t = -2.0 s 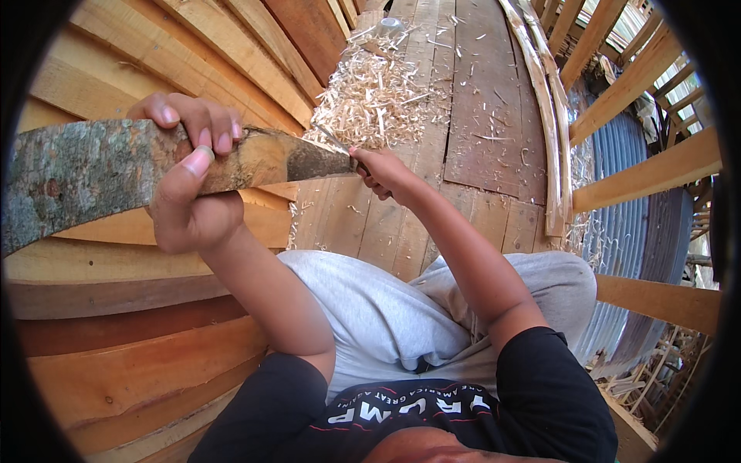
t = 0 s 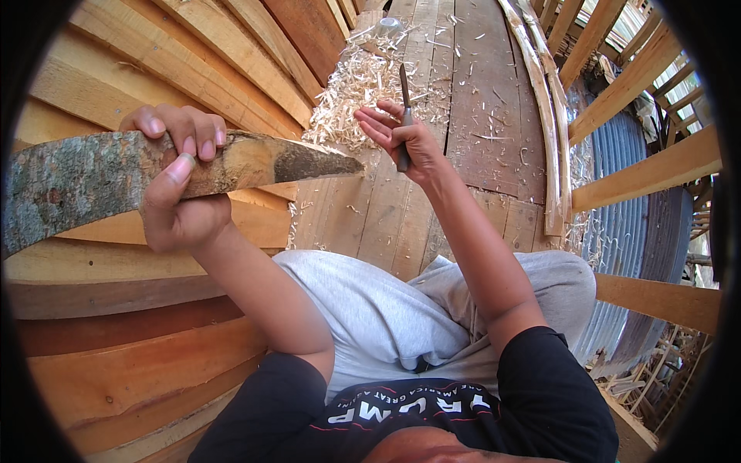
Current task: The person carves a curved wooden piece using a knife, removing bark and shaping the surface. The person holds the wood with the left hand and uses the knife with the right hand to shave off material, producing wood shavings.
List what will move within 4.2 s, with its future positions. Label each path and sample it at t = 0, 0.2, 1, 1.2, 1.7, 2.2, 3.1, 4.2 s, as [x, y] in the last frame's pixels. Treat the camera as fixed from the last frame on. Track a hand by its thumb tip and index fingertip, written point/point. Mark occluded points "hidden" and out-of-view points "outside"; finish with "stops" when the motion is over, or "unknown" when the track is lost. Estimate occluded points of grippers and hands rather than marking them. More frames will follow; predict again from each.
long pointed wooden piece with bark: hidden [174, 166] [170, 166] [172, 163] [169, 165] [168, 166] [178, 173] [192, 173]
carving knife with dark handle: [406, 111] [405, 112] [396, 123] [395, 125] [357, 159] [367, 169] [343, 154] [338, 151]
right hand: [390, 144]/[382, 105] [384, 138]/[377, 107] [380, 151]/[374, 128] [378, 153]/[373, 138] [367, 180]/[365, 184] [370, 166]/[379, 194] [360, 145]/[366, 170] [363, 135]/[367, 164]

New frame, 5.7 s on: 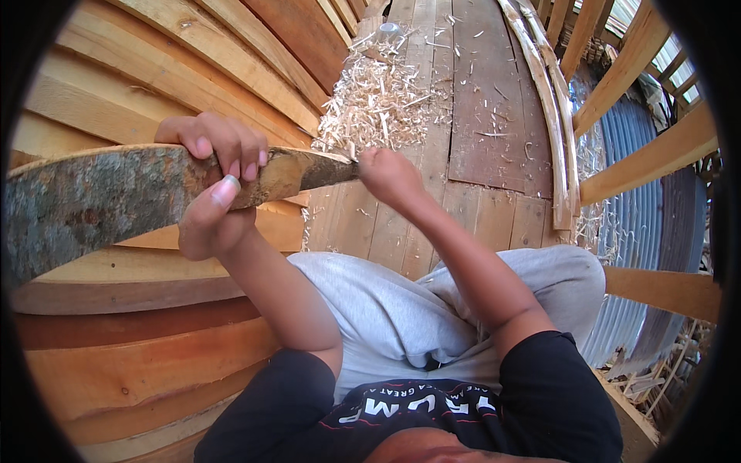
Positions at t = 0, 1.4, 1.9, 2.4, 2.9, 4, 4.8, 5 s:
long pointed wooden piece with bark: [201, 181] [183, 191] [188, 188] [182, 196] [182, 193] [189, 170] stops
carving knife with dark handle: [357, 166] [389, 158] [351, 162] [352, 160] [353, 167] [363, 168] [357, 167] [385, 179]
left hand: [222, 197]/[193, 147] [197, 200]/[173, 155] [200, 195]/[172, 149] [196, 206]/[171, 165] [192, 199]/[167, 157] [199, 175]/[174, 135] [198, 187]/[170, 137] [194, 194]/[168, 139]
right hand: [360, 150]/[368, 175] [391, 149]/[402, 168] [362, 153]/[372, 172] [371, 143]/[385, 164] [366, 156]/[372, 178] [366, 162]/[373, 175] [371, 167]/[372, 175] [384, 178]/[390, 185]

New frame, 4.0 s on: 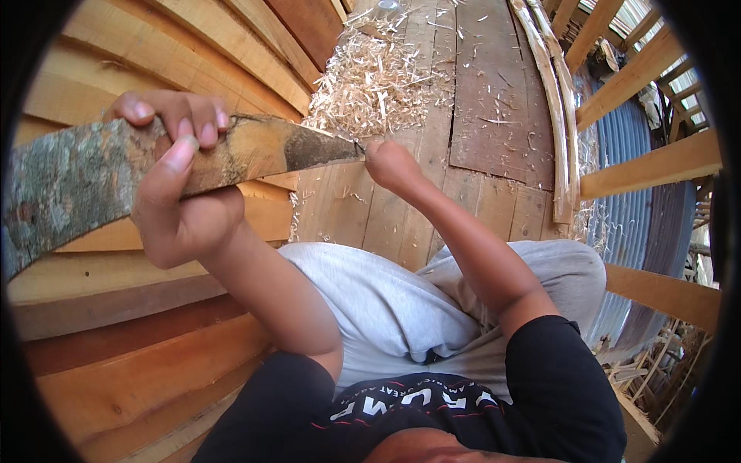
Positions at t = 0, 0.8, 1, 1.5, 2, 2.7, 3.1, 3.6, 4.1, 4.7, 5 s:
long pointed wooden piece with bark: [162, 160] [164, 164] [166, 164] [148, 210] [169, 172] [177, 161] [174, 167] [183, 156] [184, 150] [174, 177] [143, 234]
carving knife with dark handle: [362, 149] [355, 148] [384, 162] [389, 135] [358, 125] [345, 118] [343, 115] [360, 120] [365, 119] [400, 110] [389, 109]
left hand: [176, 167]/[142, 112] [174, 183]/[136, 116] [169, 193]/[133, 119] [151, 228]/[118, 177] [172, 185]/[146, 144] [194, 160]/[159, 118] [196, 161]/[158, 118] [210, 155]/[166, 109] [210, 143]/[169, 102] [188, 169]/[155, 137] [131, 236]/[102, 200]
right hand: [368, 144]/[373, 158] [372, 148]/[371, 157] [384, 160]/[389, 168] [397, 127]/[407, 145] [376, 121]/[381, 146] [371, 107]/[377, 138] [374, 113]/[380, 141] [377, 109]/[376, 133] [382, 112]/[386, 133] [416, 105]/[419, 121] [405, 100]/[409, 125]

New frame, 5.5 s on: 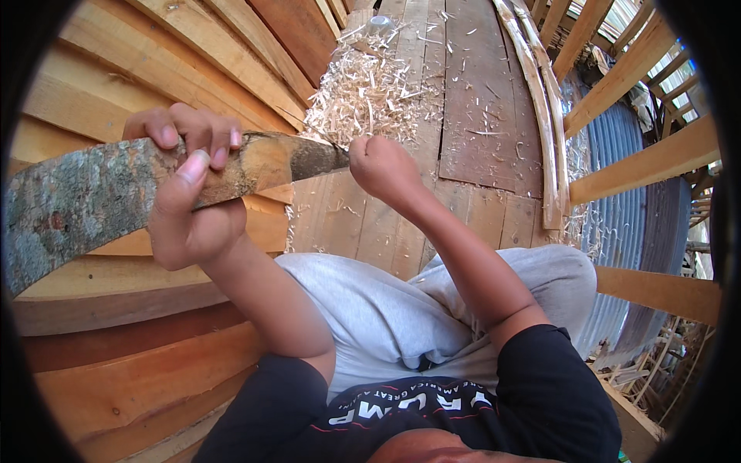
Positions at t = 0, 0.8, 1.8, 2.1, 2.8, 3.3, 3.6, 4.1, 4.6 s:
long pointed wooden piece with bark: [176, 174] [198, 62] [190, 43] [186, 50] [172, 96] [158, 147] [182, 161] [200, 184] [197, 192]
carving knife with dark handle: [346, 150] [387, 159] [420, 199] [415, 201] [419, 190] [385, 139] [380, 171] [389, 156] [374, 160]
left hand: [192, 172]/[167, 131] [228, 64]/[220, 34] [264, 62]/[247, 49] [263, 68]/[246, 53] [217, 103]/[203, 75] [142, 160]/[157, 80] [140, 147]/[164, 124] [142, 191]/[168, 149] [137, 192]/[162, 157]
right hand: [364, 144]/[369, 168] [398, 170]/[402, 168] [425, 197]/[431, 208] [423, 199]/[430, 207] [425, 191]/[439, 203] [389, 147]/[397, 159] [385, 155]/[398, 188] [403, 148]/[402, 171] [391, 150]/[401, 181]

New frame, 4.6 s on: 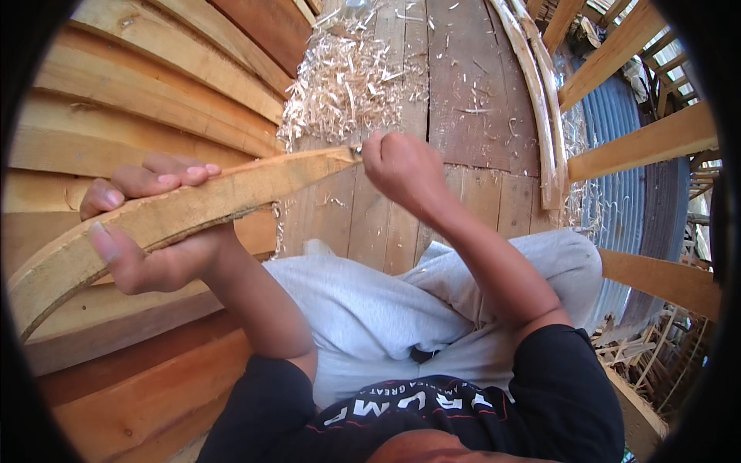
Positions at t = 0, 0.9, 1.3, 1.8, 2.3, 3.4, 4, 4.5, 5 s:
long pointed wooden piece with bark: [156, 220] [158, 212] [161, 224] [196, 191] [189, 196] [181, 212] [180, 212] [177, 218] [181, 212]
carving knife with dark handle: [358, 149] [382, 145] [387, 150] [401, 121] [378, 123] [387, 127] [402, 124] [370, 131] [405, 122]
left hand: [96, 233]/[117, 188] [93, 223]/[120, 180] [109, 290]/[115, 192] [179, 233]/[120, 154] [147, 193]/[159, 172] [170, 200]/[167, 182] [173, 196]/[166, 180] [173, 205]/[164, 188] [177, 196]/[167, 181]
right hand: [374, 138]/[389, 170] [394, 138]/[402, 164] [398, 141]/[405, 162] [416, 119]/[414, 136] [396, 114]/[399, 140] [399, 120]/[404, 148] [413, 118]/[415, 138] [390, 113]/[402, 142] [416, 113]/[423, 140]

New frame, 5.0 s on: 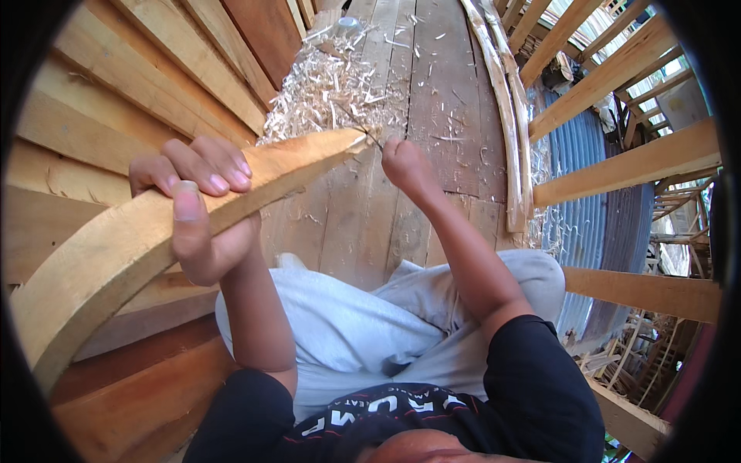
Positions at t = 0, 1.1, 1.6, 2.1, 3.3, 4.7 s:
carving knife with dark handle: [380, 146] [389, 142] [391, 146] [352, 143] [339, 149] [380, 143]
left hand: [184, 199]/[171, 181] [187, 198]/[178, 182] [183, 201]/[175, 184] [169, 205]/[163, 189] [158, 203]/[174, 197] [184, 216]/[174, 194]
right hand: [391, 137]/[394, 163] [396, 134]/[395, 156] [397, 139]/[397, 159] [372, 140]/[376, 164] [364, 140]/[369, 167] [390, 136]/[392, 160]

